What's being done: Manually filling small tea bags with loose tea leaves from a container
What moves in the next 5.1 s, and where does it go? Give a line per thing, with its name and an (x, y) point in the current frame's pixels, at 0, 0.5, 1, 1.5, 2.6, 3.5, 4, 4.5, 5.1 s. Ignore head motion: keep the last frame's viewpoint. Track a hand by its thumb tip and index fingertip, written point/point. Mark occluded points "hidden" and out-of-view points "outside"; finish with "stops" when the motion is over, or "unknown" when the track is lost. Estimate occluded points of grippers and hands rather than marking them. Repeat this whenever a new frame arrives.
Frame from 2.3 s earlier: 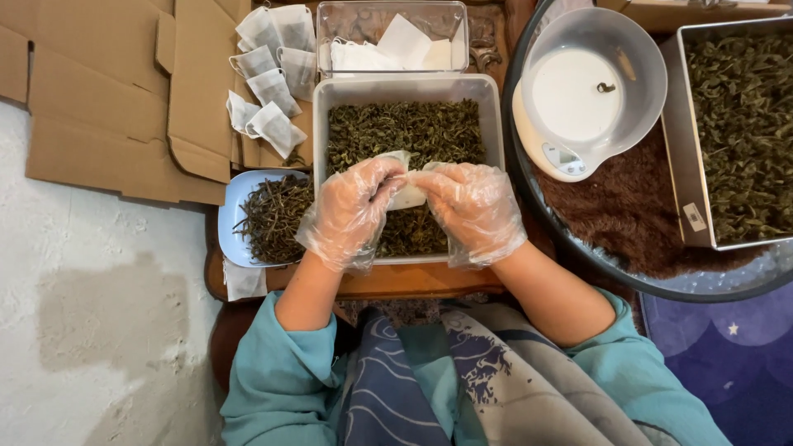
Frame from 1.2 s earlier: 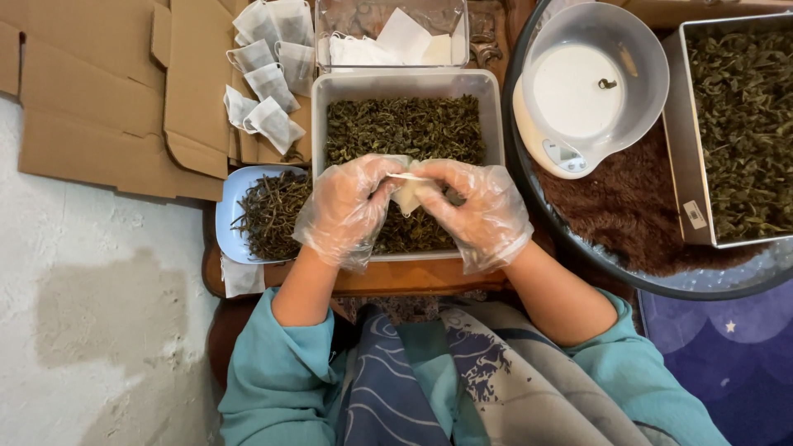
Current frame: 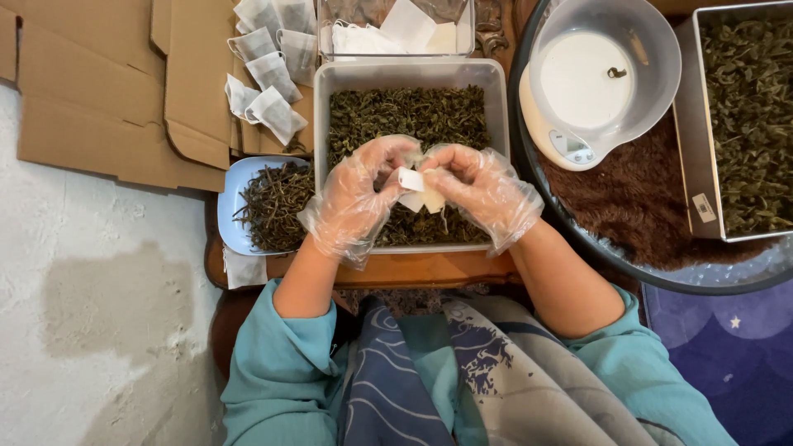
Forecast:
white drawstring tea bag: (410, 188) (409, 178) (405, 175) (416, 171) (407, 156) (404, 160) (403, 159) (403, 154) (406, 151)
white drawstring tea bag: (432, 196) (447, 145) (433, 111) stops
left hand: (409, 170)/(421, 145) (406, 162)/(404, 159) (403, 160)/(404, 158) (400, 152)/(397, 136) (422, 173)/(417, 178) (422, 172)/(416, 177) (421, 175)/(417, 178) stops
right hand: (428, 174)/(422, 168) (459, 144)/(457, 126) (420, 174)/(415, 160) (433, 168)/(431, 163) (424, 182)/(417, 162) (423, 178)/(418, 167) (423, 178)/(420, 170) (418, 180)/(421, 171) (415, 178)/(416, 179)

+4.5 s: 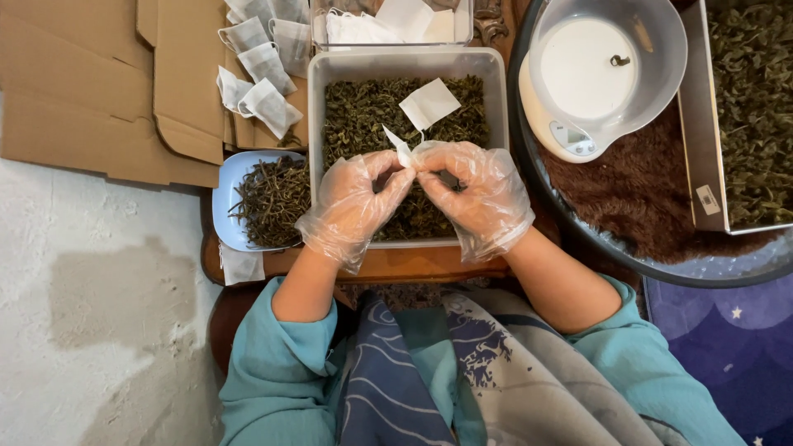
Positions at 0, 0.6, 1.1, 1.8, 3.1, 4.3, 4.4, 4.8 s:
white drawstring tea bag: (399, 147) (402, 145) (409, 146) (401, 157) (415, 167) (418, 179) stops
left hand: (417, 171)/(414, 173) (412, 170)/(411, 177) (419, 180)/(414, 184) (411, 189)/(413, 195) (416, 183)/(420, 145) (423, 184)/(428, 158) (421, 178)/(427, 162) (414, 175)/(424, 169)
right hand: (414, 175)/(417, 165) (411, 173)/(412, 174) (429, 165)/(422, 170) (422, 189)/(423, 184) (407, 189)/(415, 177) (438, 177)/(436, 184) (435, 180)/(435, 184) (418, 191)/(421, 181)

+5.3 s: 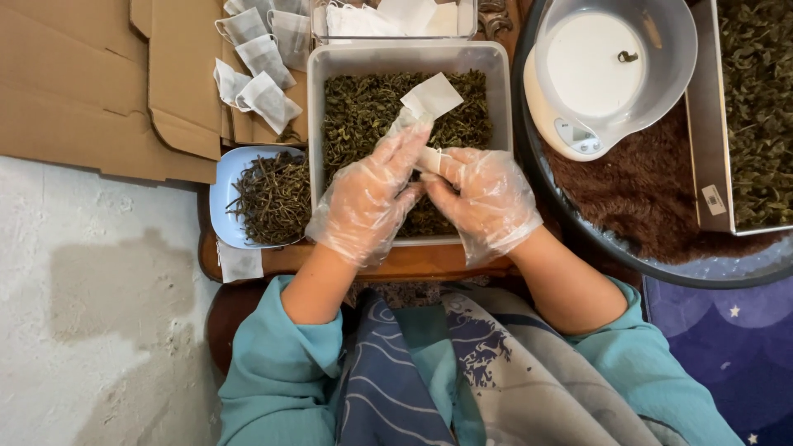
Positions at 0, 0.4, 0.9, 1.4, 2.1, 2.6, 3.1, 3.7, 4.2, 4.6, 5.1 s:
white drawstring tea bag: (429, 160) (424, 168) (409, 169) stops
pinch of dried tea leaves: hidden hidden hidden hidden hidden hidden (440, 159) (428, 145) (422, 149) (419, 157) (416, 158)
left hand: (421, 181)/(428, 128) (416, 173)/(426, 140) (402, 166)/(414, 153) (398, 166)/(409, 155) (400, 171)/(411, 159) stops
right hand: (426, 180)/(422, 165) (414, 193)/(413, 169) (459, 173)/(440, 166) (452, 180)/(440, 165) (448, 162)/(444, 156) (441, 187)/(444, 178) (450, 163)/(444, 155) (444, 151)/(442, 146) (440, 145)/(429, 147) (434, 148)/(422, 151) (454, 144)/(438, 140)

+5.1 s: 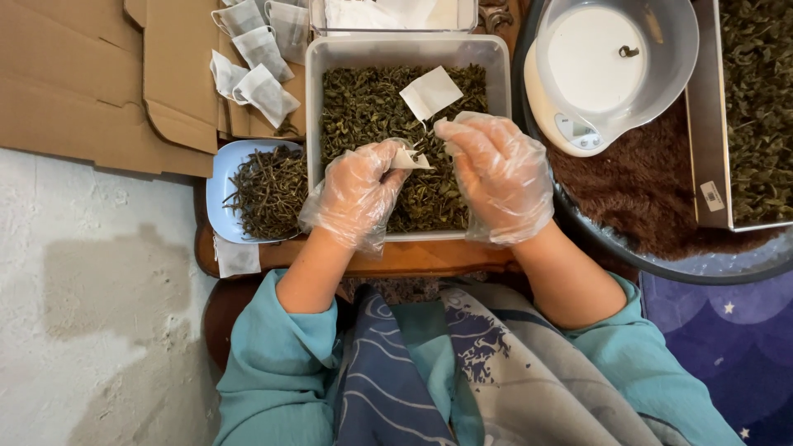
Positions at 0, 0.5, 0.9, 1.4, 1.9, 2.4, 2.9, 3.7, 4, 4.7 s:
left hand: (404, 168)/(405, 155) (403, 169)/(404, 157) (405, 171)/(406, 163) (405, 172)/(407, 162) (405, 173)/(407, 162) (404, 172)/(405, 163) (406, 177)/(412, 158) (415, 159)/(420, 142) (416, 160)/(422, 151) (416, 157)/(419, 145)
right hand: (454, 139)/(437, 134) (425, 161)/(424, 140) (419, 164)/(424, 148) (439, 154)/(416, 136) (444, 149)/(425, 145) (437, 156)/(428, 144) (423, 162)/(427, 163) (428, 160)/(428, 148) (427, 163)/(425, 156) (430, 158)/(430, 157)

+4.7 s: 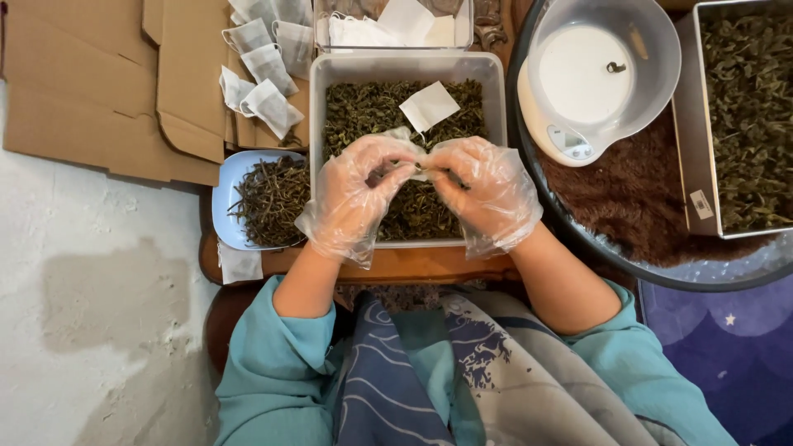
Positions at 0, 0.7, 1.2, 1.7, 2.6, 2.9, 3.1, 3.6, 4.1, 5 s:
left hand: (414, 166)/(417, 154) (416, 170)/(416, 164) (429, 182)/(430, 181) (421, 190)/(428, 165) (427, 188)/(430, 164) (425, 185)/(423, 160) (426, 187)/(421, 160) (431, 187)/(431, 162) (429, 175)/(434, 166) (422, 179)/(428, 174)
right hand: (428, 167)/(428, 166) (438, 172)/(426, 174) (438, 184)/(433, 186) (428, 189)/(432, 184) (423, 182)/(423, 177) (434, 172)/(425, 167) (433, 173)/(427, 162) (434, 176)/(426, 175) (427, 177)/(423, 176) (433, 163)/(430, 166)

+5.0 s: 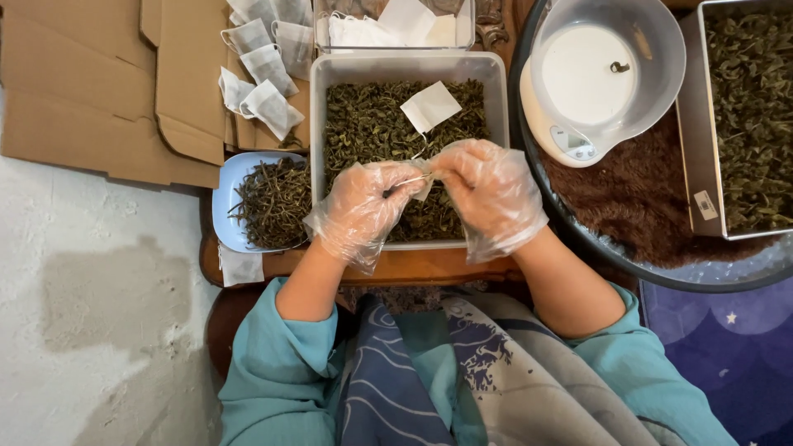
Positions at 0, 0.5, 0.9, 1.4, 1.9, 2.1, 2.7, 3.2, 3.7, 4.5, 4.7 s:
white drawstring tea bag: (419, 182) (410, 174) (411, 175) (412, 153) (418, 161) (416, 163) (418, 162) (414, 158) (411, 162) (411, 161) (401, 152)
left hand: (425, 182)/(430, 177) (418, 173)/(418, 156) (426, 172)/(424, 155) (419, 166)/(401, 129) (422, 173)/(415, 163) (422, 178)/(415, 164) (410, 172)/(413, 166) (407, 171)/(405, 174) (422, 178)/(420, 184) (402, 168)/(399, 176) (396, 166)/(391, 174)
right hand: (435, 166)/(432, 169) (455, 153)/(441, 148) (424, 180)/(425, 161) (438, 163)/(443, 164) (426, 164)/(427, 168) (425, 168)/(429, 165) (425, 171)/(423, 165) (442, 168)/(400, 165) (416, 180)/(427, 183) (432, 179)/(433, 179) (413, 217)/(409, 191)

